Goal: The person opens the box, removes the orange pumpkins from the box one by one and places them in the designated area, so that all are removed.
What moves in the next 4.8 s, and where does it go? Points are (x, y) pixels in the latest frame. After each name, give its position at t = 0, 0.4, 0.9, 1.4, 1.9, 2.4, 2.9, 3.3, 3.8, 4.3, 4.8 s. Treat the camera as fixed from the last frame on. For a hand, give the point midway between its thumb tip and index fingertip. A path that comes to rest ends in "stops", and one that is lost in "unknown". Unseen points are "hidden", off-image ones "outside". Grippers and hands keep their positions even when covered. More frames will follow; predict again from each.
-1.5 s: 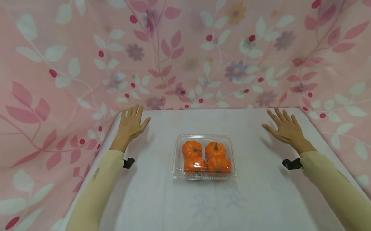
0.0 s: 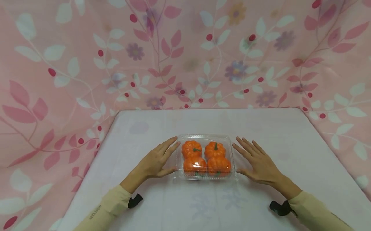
left hand: (177, 157) (180, 162) (180, 166) (180, 165) (180, 166) (178, 163) stops
right hand: (234, 159) (230, 163) (229, 171) (228, 171) (229, 170) (231, 167) stops

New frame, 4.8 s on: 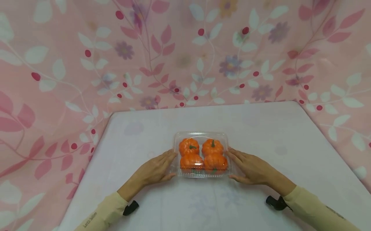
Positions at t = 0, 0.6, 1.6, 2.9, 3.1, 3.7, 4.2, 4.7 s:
clear plastic clamshell box: (202, 155) (202, 154) (201, 152) (201, 152) (201, 151) (201, 149) stops
left hand: (175, 164) (175, 164) (174, 164) (172, 159) (172, 156) (172, 150) (173, 145) (173, 142)
right hand: (227, 165) (225, 166) (227, 164) (228, 163) (228, 159) (228, 152) (228, 149) (228, 147)

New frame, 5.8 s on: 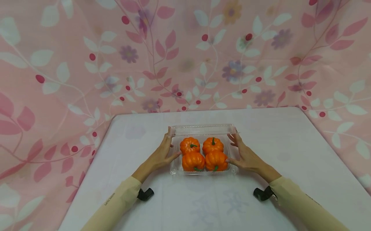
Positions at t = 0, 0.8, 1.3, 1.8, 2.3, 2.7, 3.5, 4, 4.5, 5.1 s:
clear plastic clamshell box: (203, 150) (203, 150) (203, 146) (203, 143) (202, 141) (202, 137) (202, 139) stops
left hand: (174, 140) (174, 140) (175, 140) (175, 138) (175, 136) (175, 136) (176, 136) (176, 137) (176, 137) (171, 149)
right hand: (229, 146) (228, 147) (227, 146) (226, 142) (225, 142) (222, 143) (221, 143) (221, 143) (221, 144) (222, 147)

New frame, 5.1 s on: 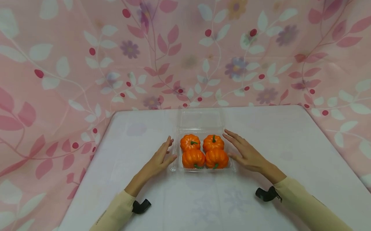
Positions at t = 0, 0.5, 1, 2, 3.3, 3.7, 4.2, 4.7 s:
small orange pumpkin: (217, 158) (217, 158) (217, 159) (217, 159) (217, 154) (220, 151) (223, 147) (231, 142)
left hand: (173, 147) (174, 159) (175, 160) (176, 161) (174, 159) stops
right hand: (224, 146) (217, 157) (213, 157) (219, 159) (222, 150) (224, 148) (229, 143) (237, 138)

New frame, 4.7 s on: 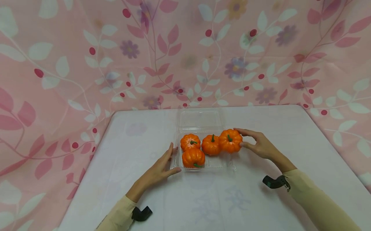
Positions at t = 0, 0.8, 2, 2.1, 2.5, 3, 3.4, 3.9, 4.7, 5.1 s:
small orange pumpkin: (231, 141) (245, 132) (241, 138) (241, 138) (241, 137) stops
right hand: (237, 137) (251, 129) (247, 135) (247, 135) (247, 134) (248, 133) (245, 131) (241, 132) (220, 142) (215, 146)

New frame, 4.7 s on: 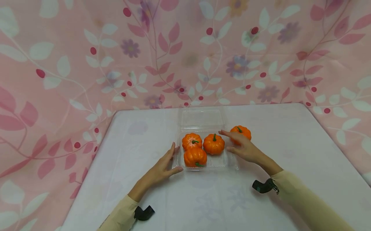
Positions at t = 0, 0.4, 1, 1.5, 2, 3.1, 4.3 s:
small orange pumpkin: (214, 144) (214, 144) (214, 143) (213, 143) (213, 143) (220, 136) (247, 121)
right hand: (222, 141) (216, 145) (214, 142) (212, 142) (213, 142) (220, 136) (249, 121)

